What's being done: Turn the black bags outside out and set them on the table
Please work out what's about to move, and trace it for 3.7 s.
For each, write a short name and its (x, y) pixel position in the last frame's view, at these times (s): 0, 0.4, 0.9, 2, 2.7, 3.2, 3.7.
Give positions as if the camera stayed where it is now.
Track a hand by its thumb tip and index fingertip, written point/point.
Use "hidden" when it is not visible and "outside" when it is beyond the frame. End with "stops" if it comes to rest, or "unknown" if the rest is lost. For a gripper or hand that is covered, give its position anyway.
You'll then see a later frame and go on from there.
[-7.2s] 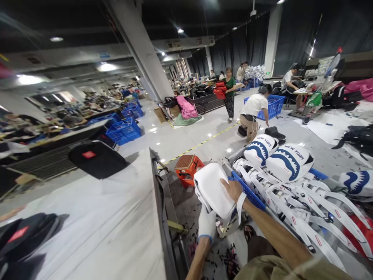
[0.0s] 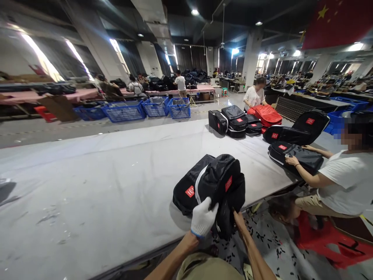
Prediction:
white shark-print backpack with black lining: (223, 191) (208, 182) (213, 178) (212, 184) (208, 200) (225, 194) (260, 255)
left hand: (215, 202)/(211, 210) (218, 203)/(219, 204) (212, 192)/(209, 193) (197, 172)/(197, 171) (187, 210)/(190, 203) (214, 210)/(216, 208) (238, 273)/(246, 279)
right hand: (231, 205)/(231, 205) (229, 175)/(224, 175) (217, 167)/(222, 168) (217, 177)/(222, 177) (218, 172)/(219, 165) (233, 190)/(229, 175) outside/(288, 277)

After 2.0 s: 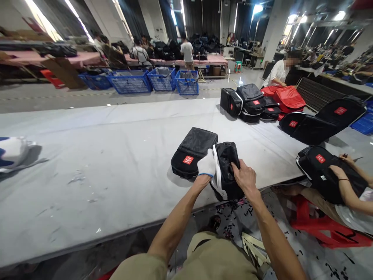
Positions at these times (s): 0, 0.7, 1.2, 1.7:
white shark-print backpack with black lining: (227, 170) (222, 184) (239, 180) (272, 240)
left hand: (212, 155)/(211, 154) (199, 189)/(201, 183) (225, 193)/(227, 191) (248, 249)/(254, 253)
right hand: (234, 164)/(238, 164) (237, 159)/(238, 151) (249, 179)/(247, 163) outside/(302, 264)

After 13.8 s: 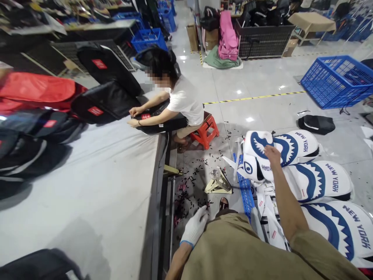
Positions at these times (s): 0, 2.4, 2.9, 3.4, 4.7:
white shark-print backpack with black lining: (262, 154) (253, 160) stops
white shark-print backpack with black lining: (41, 267) (41, 267) outside outside outside
left hand: (204, 216)/(206, 208) (190, 236)/(192, 226) outside outside unknown
right hand: (267, 149)/(266, 148) (239, 197)/(240, 194) unknown

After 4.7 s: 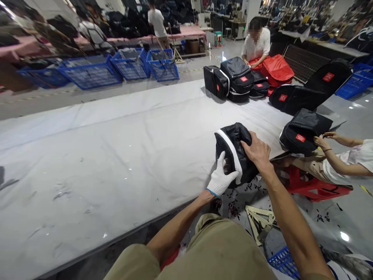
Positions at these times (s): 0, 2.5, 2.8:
white shark-print backpack with black lining: (236, 154) (335, 215) outside
right hand: (242, 142)/(249, 133) (298, 223)/(296, 211) outside

